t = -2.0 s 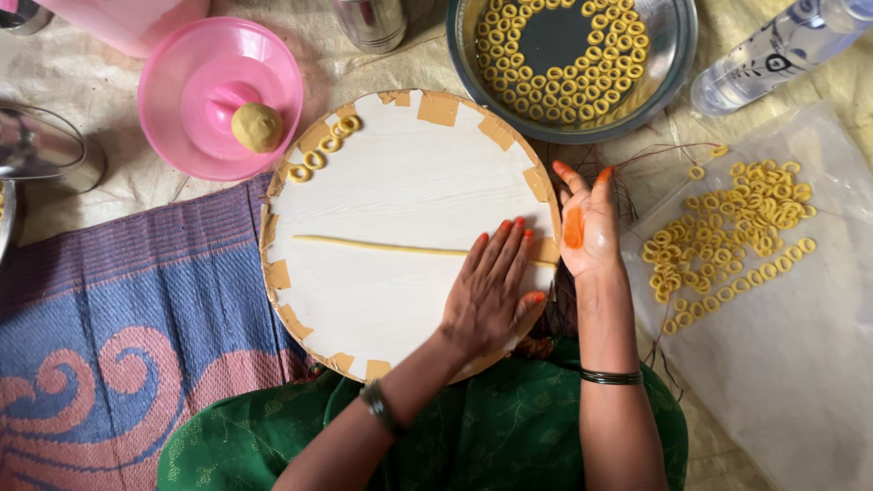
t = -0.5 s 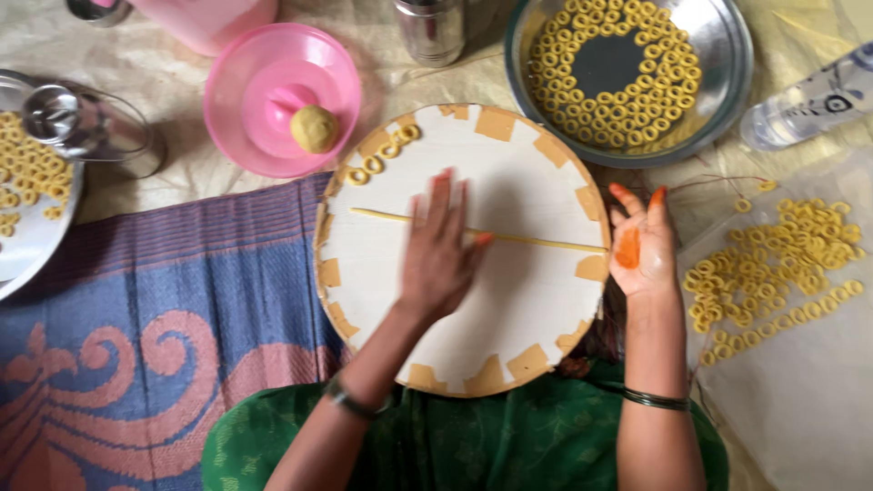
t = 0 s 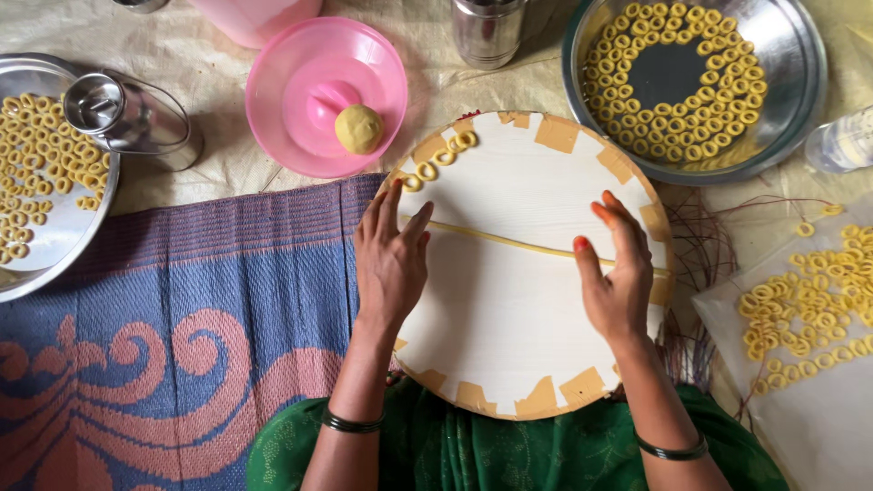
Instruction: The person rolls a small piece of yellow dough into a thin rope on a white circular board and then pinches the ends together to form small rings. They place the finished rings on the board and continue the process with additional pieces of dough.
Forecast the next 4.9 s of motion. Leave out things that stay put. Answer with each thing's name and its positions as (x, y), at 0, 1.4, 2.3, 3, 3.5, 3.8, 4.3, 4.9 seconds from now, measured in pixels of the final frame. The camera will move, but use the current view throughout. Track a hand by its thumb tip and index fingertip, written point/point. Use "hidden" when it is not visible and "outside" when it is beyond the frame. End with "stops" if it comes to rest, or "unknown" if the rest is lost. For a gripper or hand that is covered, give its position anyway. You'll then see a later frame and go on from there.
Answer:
thin yellow dough rope: (529, 247) (581, 266) (585, 267) (583, 265) (584, 266) (581, 264) (591, 268) (588, 267)
left hand: (423, 238)/(428, 207) (509, 289)/(519, 272) (515, 278)/(526, 279) (524, 281)/(531, 268) (509, 285)/(522, 281) (506, 288)/(517, 280) (505, 260)/(512, 255) (485, 251)/(498, 252)
right hand: (578, 238)/(597, 207) (519, 296)/(515, 279) (529, 280)/(524, 264) (522, 294)/(518, 293) (522, 302)/(518, 309) (521, 303)/(516, 299) (541, 281)/(533, 276) (534, 282)/(526, 278)

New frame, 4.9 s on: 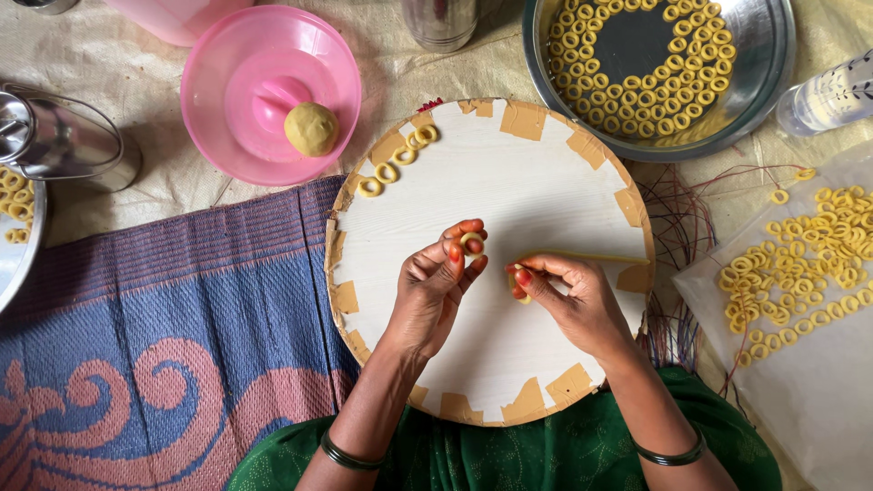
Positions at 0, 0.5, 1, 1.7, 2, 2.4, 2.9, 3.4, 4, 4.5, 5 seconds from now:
thin yellow dough rope: (576, 256) (573, 256) (573, 256) (578, 261) (553, 268) (536, 289) (535, 327) (547, 334) (545, 320) (530, 267) (534, 263)
small yellow dough ring: (472, 243) (471, 256) (460, 241) (426, 229) (413, 225) stops
left hand: (463, 251)/(478, 251) (475, 266)/(480, 262) (460, 248)/(464, 244) (448, 241)/(451, 226) (497, 307)/(502, 295) (482, 307)/(485, 291) (462, 311)/(457, 296) (488, 318)/(485, 306) (484, 294)/(489, 275) (481, 263)/(496, 262) (490, 280)/(500, 288)
right hand: (520, 278)/(510, 273) (514, 278)/(505, 278) (515, 280)/(505, 276) (520, 278)/(501, 257) (511, 309)/(510, 256) (518, 320)/(543, 286) (533, 332)/(545, 304) (551, 331)/(565, 290) (491, 317)/(490, 289) (523, 283)/(518, 262) (524, 272)/(515, 253)

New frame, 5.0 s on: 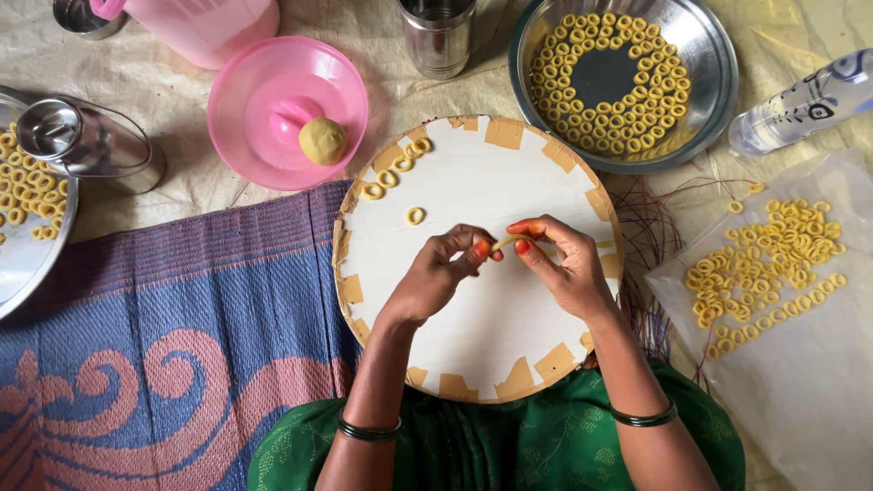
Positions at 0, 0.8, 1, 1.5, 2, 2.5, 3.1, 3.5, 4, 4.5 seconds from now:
thin yellow dough rope: (525, 237) (535, 247) (539, 245) (545, 251) (544, 247) (541, 249) (537, 250) (536, 249) (532, 253) (519, 236)
small yellow dough ring: hidden hidden hidden hidden (471, 213) (463, 214) (443, 200) (430, 191) stops
left hand: (487, 251)/(496, 261) (490, 241)/(501, 233) (497, 248)/(503, 234) (488, 249)/(496, 238) (471, 227)/(479, 218) (459, 224)/(469, 216) (398, 201)/(394, 192) (418, 201)/(417, 195) (501, 250)/(507, 242) (498, 259)/(500, 253)
right hand: (517, 245)/(509, 230) (496, 255)/(493, 252) (498, 259)/(494, 262) (499, 264)/(499, 269) (517, 246)/(509, 242) (511, 249)/(505, 246) (510, 249)/(503, 246) (512, 246)/(502, 241) (510, 260)/(516, 230) (521, 244)/(517, 236)

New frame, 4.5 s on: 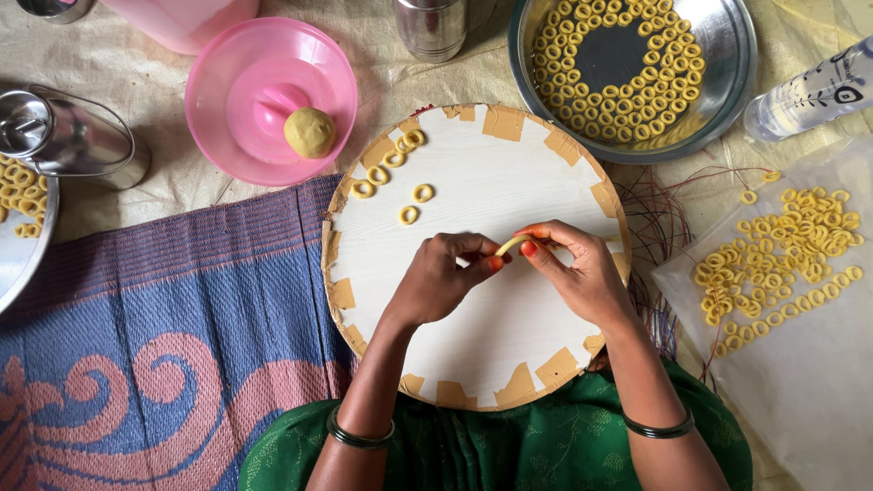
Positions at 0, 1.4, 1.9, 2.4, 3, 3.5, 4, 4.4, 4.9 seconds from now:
thin yellow dough rope: (521, 240) (513, 258) (528, 242) (519, 245) stops
small yellow dough ring: hidden hidden (491, 219) (483, 227) (474, 220) (472, 230) (467, 223) (459, 221) (448, 218)
left hand: (499, 265)/(501, 258) (498, 262)/(501, 256) (488, 234)/(498, 226) (480, 242)/(486, 234) (466, 229)/(478, 220) (461, 230)/(470, 231) (448, 217)/(463, 224) (428, 216)/(427, 204) (469, 229)/(475, 214)
right hand: (524, 249)/(519, 239) (513, 272)/(514, 265) (530, 250)/(524, 242) (521, 254)/(515, 250) (517, 256)/(511, 248) (518, 258)/(513, 250) (517, 257)/(511, 250) (518, 255)/(515, 250) (522, 252)/(510, 230)

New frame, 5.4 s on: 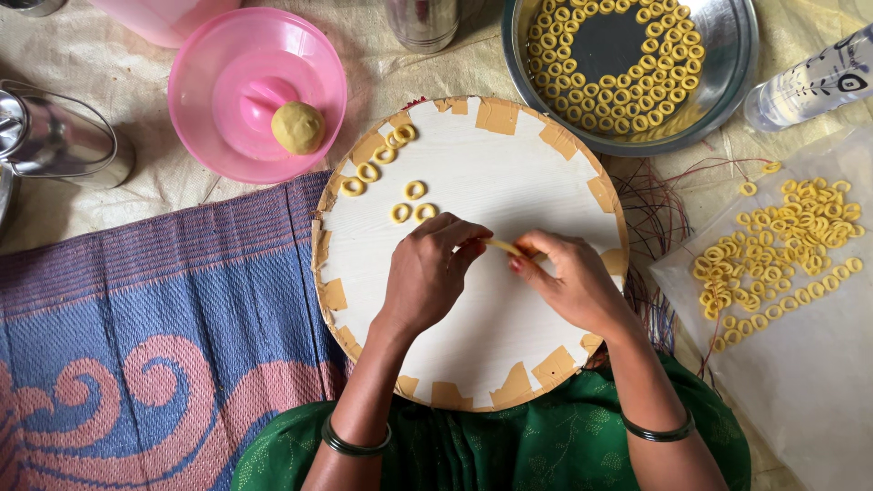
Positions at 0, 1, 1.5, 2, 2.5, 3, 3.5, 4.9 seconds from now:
left hand: (480, 247)/(485, 234) (491, 249)/(494, 237) (498, 254)/(504, 242) (494, 253)/(503, 234) (498, 251)/(503, 241) (499, 258)/(507, 241) (502, 259)/(511, 239) (492, 259)/(502, 239)
right hand: (510, 262)/(518, 255) (511, 255)/(507, 239) (507, 256)/(508, 249) (509, 261)/(501, 246) (511, 257)/(502, 250) (511, 257)/(501, 260) (511, 258)/(503, 264) (511, 259)/(520, 237)

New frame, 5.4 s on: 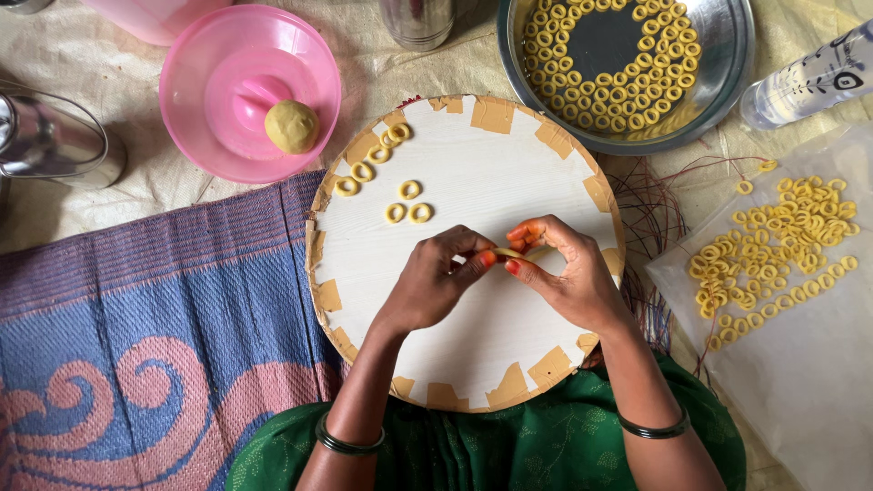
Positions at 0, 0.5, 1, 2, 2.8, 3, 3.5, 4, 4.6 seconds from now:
thin yellow dough rope: (507, 252) (496, 230) (510, 243) (522, 243) (506, 247) (506, 247) (505, 244) (504, 248) (504, 258)
small yellow dough ring: hidden hidden hidden (481, 223) (466, 232) (467, 223) (461, 227) (371, 200) (372, 198)
left hand: (489, 259)/(492, 257) (486, 243)/(501, 237) (501, 260)/(513, 242) (483, 234)/(492, 234) (472, 246)/(475, 240) (466, 235)/(474, 230) (461, 233)/(463, 239) (371, 206)/(370, 195) (495, 265)/(500, 247)
right hand: (507, 263)/(513, 240) (503, 249)/(495, 242) (509, 265)/(504, 271) (528, 250)/(516, 245) (510, 256)/(499, 253) (510, 256)/(499, 252) (508, 254)/(499, 248) (508, 255)/(497, 251) (504, 269)/(505, 233)

